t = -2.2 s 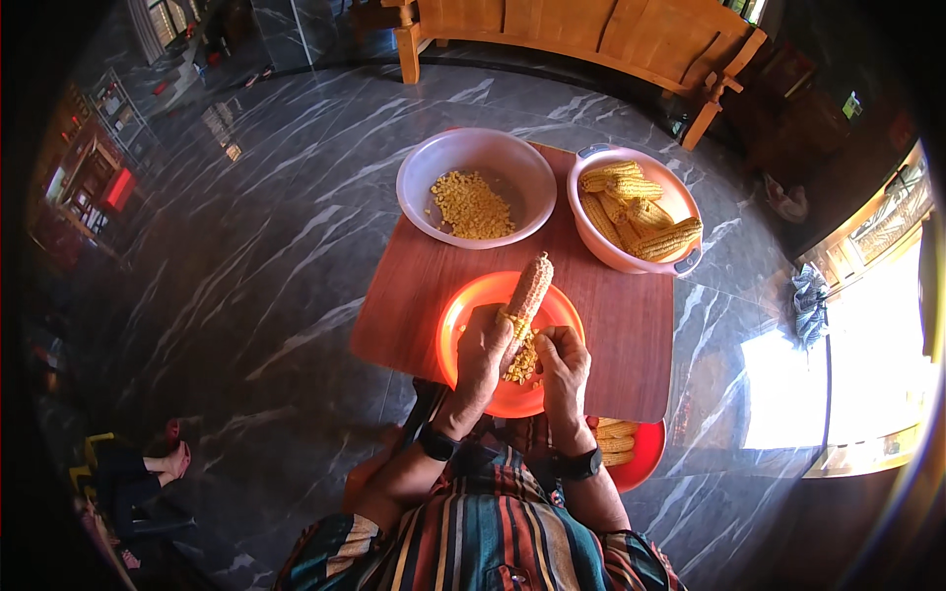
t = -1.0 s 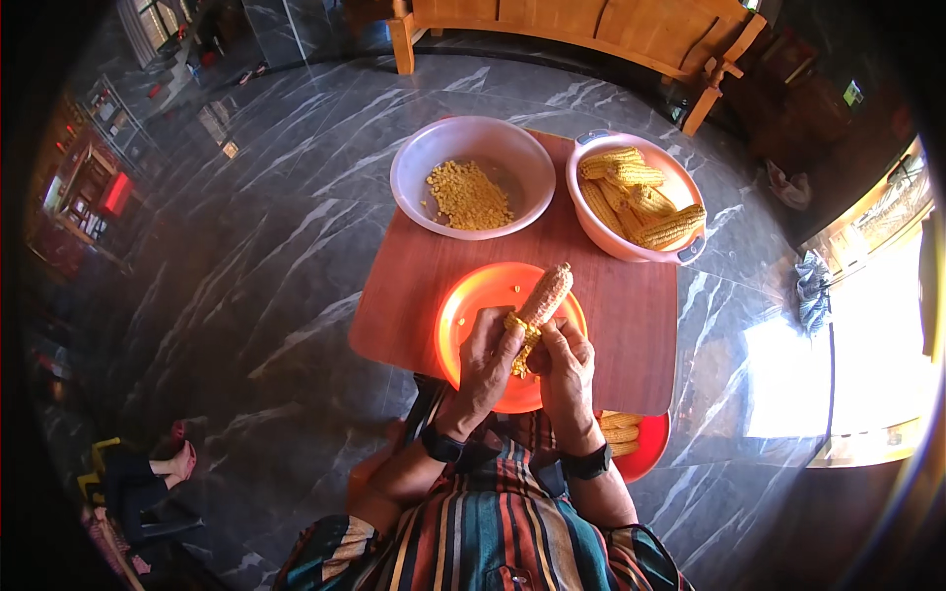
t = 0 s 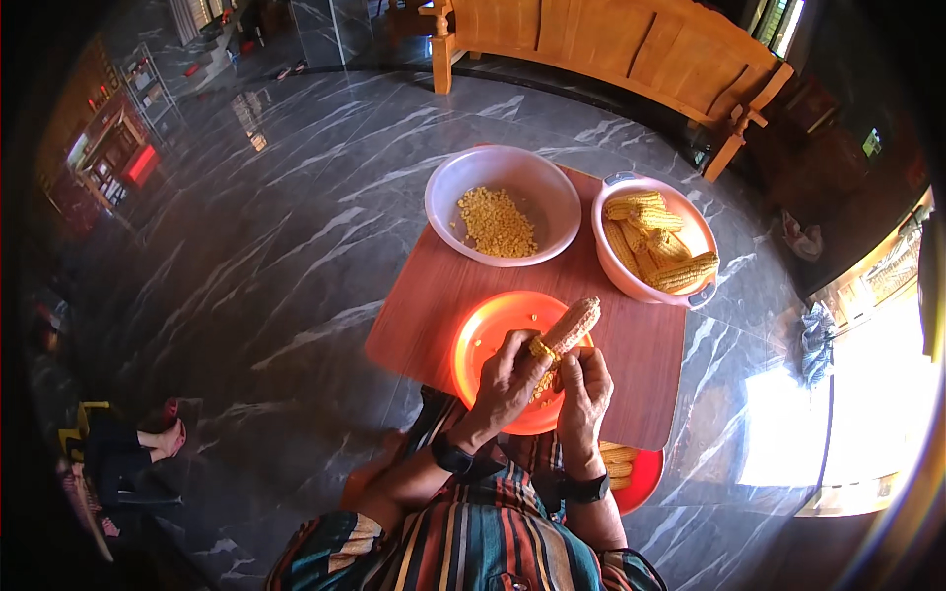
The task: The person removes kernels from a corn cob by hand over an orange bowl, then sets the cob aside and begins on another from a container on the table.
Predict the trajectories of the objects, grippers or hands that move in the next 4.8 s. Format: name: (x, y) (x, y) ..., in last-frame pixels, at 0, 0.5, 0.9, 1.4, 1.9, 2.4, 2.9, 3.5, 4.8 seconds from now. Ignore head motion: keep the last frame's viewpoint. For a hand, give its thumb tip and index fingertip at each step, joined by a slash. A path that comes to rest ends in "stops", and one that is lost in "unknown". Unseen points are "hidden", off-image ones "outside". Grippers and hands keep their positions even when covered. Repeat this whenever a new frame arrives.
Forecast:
partly shelled corn cob: (557, 340) (540, 328) (531, 322) (548, 334) (553, 336) (542, 329) (549, 331) (546, 333) (563, 339)
left hand: (547, 357)/(539, 339) (515, 329)/(528, 334) (502, 325)/(519, 334) (527, 339)/(538, 339) (534, 344)/(537, 339) (519, 333)/(526, 335) (533, 345)/(533, 342) (534, 346)/(528, 342) (557, 360)/(544, 341)

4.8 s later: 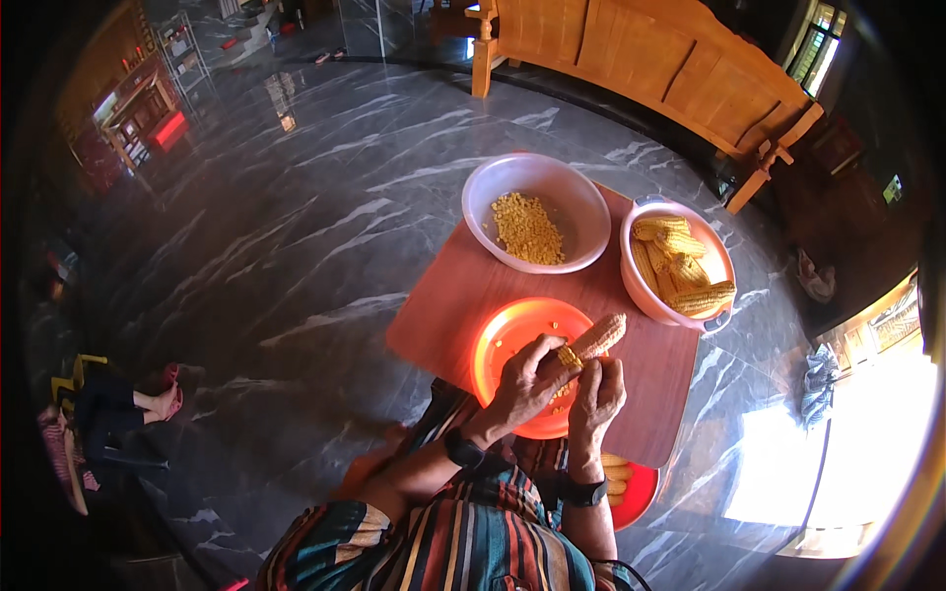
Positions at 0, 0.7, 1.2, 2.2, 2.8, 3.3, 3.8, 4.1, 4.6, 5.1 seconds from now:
partly shelled corn cob: (582, 349) (559, 335) (568, 336) (570, 339) (563, 334) (574, 342) (552, 331) (559, 333) (573, 343) (553, 337)
left hand: (575, 369)/(563, 349) (539, 337)/(547, 338) (544, 340)/(555, 338) (550, 345)/(554, 344) (538, 334)/(550, 340) (555, 348)/(560, 346) (530, 330)/(540, 343) (536, 334)/(545, 339) (555, 349)/(557, 348) (532, 328)/(544, 342)
right hand: (596, 361)/(587, 368) (586, 362)/(584, 369) (581, 367)/(581, 370) (578, 355)/(569, 366) (583, 366)/(582, 372) (573, 365)/(571, 367) (570, 365)/(566, 374) (578, 365)/(565, 380) (573, 369)/(567, 378) (568, 371)/(563, 379)

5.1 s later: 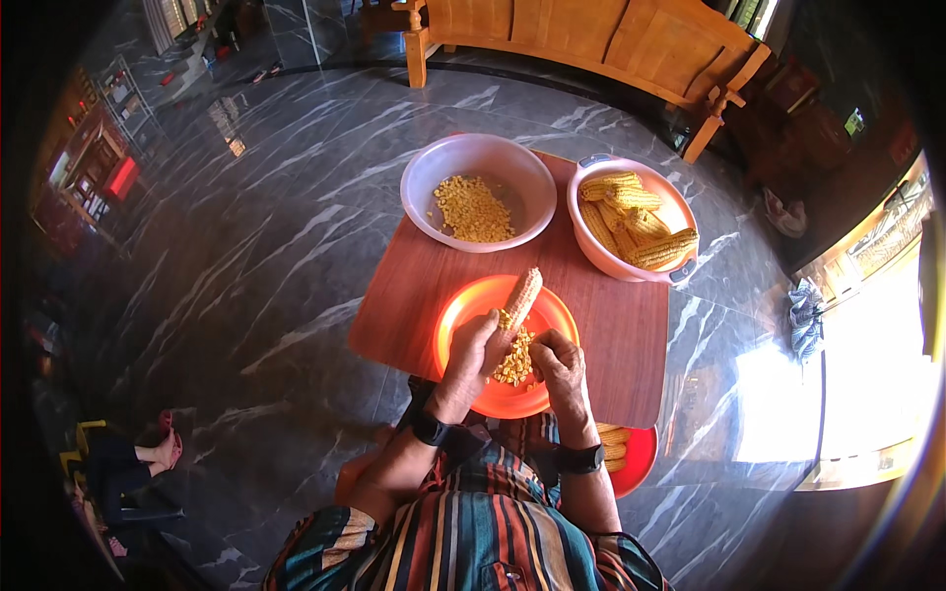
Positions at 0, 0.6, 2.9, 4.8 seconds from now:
partly shelled corn cob: (514, 313) (530, 316) stops
left hand: (490, 307)/(506, 319) (514, 324)/(516, 325) (518, 324)/(514, 329) (505, 316)/(510, 324)

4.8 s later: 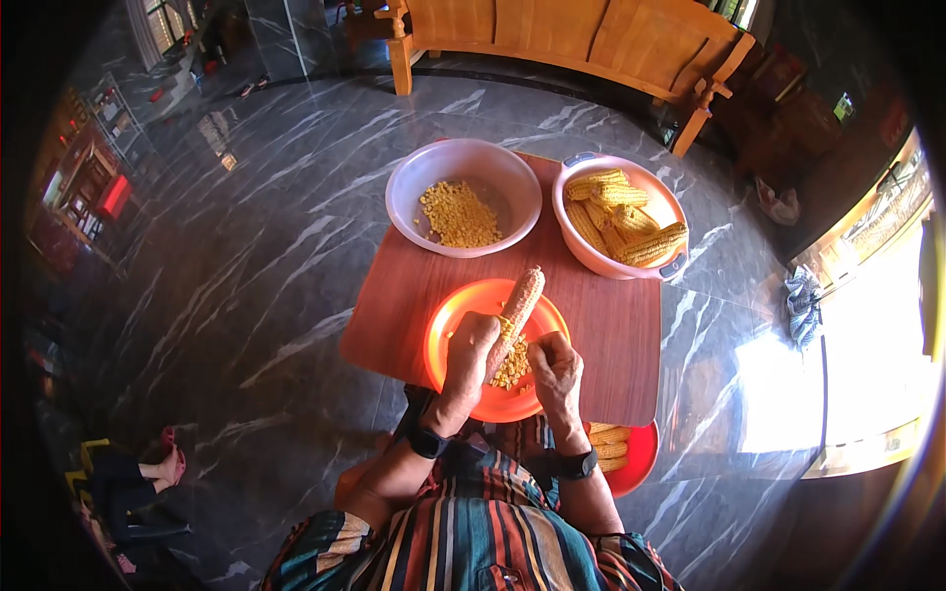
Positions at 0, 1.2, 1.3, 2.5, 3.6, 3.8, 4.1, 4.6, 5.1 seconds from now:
left hand: (492, 319)/(498, 328) (492, 320)/(496, 326) (491, 320)/(496, 327) (509, 332)/(514, 330) (507, 335)/(508, 333) (492, 324)/(505, 331) (485, 319)/(504, 330) (517, 338)/(516, 341) (515, 339)/(517, 341)
right hand: (532, 345)/(535, 350) (536, 344)/(532, 352) (534, 346)/(531, 353) (552, 333)/(543, 345) (540, 334)/(535, 345) (549, 336)/(543, 347) (537, 340)/(535, 346) (530, 342)/(528, 344) (540, 333)/(531, 344)

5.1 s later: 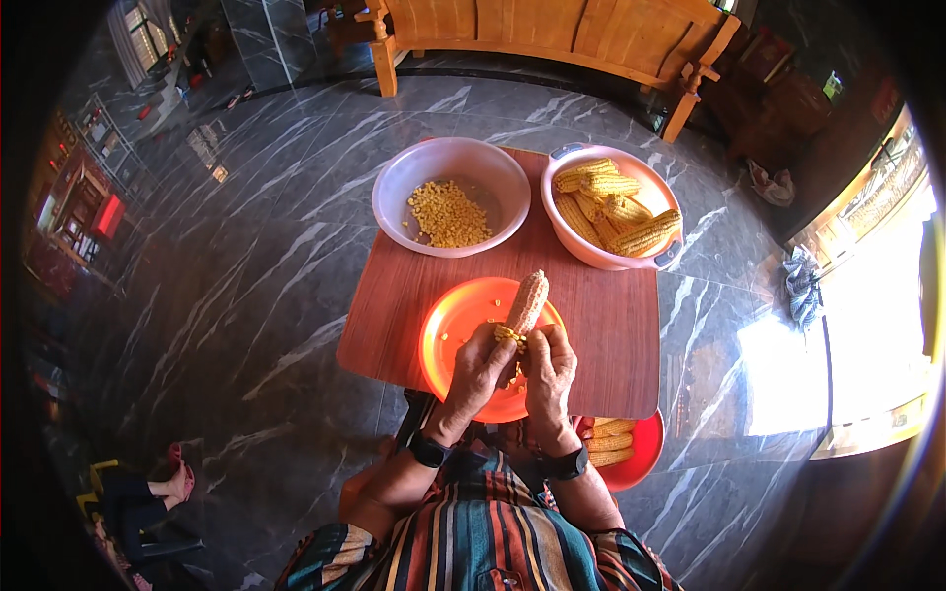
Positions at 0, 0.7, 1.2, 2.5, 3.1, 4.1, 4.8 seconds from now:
left hand: (510, 339)/(512, 340) (498, 331)/(505, 333) (508, 339)/(510, 337) (497, 330)/(504, 334) (486, 329)/(495, 335) (477, 323)/(487, 327) (498, 335)/(498, 340)
right hand: (535, 332)/(527, 343) (524, 340)/(519, 345) (532, 338)/(522, 348) (517, 348)/(517, 351) (517, 338)/(521, 335) (530, 338)/(530, 341) (521, 337)/(521, 342)

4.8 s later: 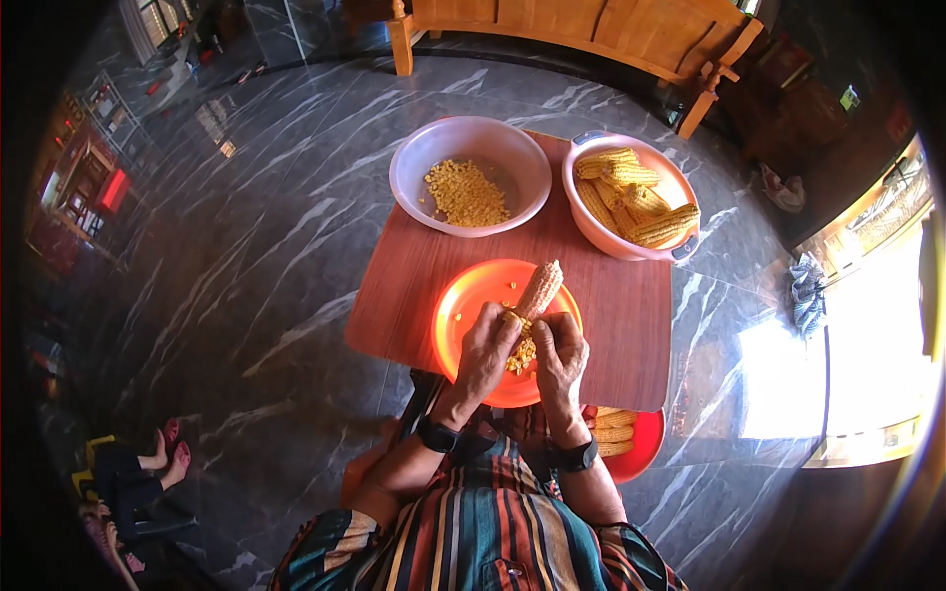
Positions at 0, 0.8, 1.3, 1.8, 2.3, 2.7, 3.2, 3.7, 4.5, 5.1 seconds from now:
left hand: (515, 319)/(514, 324) (486, 303)/(510, 314) (510, 316)/(519, 319) (499, 307)/(510, 316) (490, 305)/(505, 311) (509, 319)/(514, 313) (507, 314)/(513, 325) (491, 305)/(511, 316) (510, 320)/(510, 324) (497, 310)/(502, 318)
right hand: (538, 321)/(538, 327) (555, 320)/(546, 329) (536, 331)/(535, 332) (559, 321)/(548, 331) (553, 322)/(542, 333) (541, 327)/(528, 344) (532, 338)/(535, 330) (539, 329)/(532, 340) (530, 328)/(529, 329) (543, 321)/(532, 328)

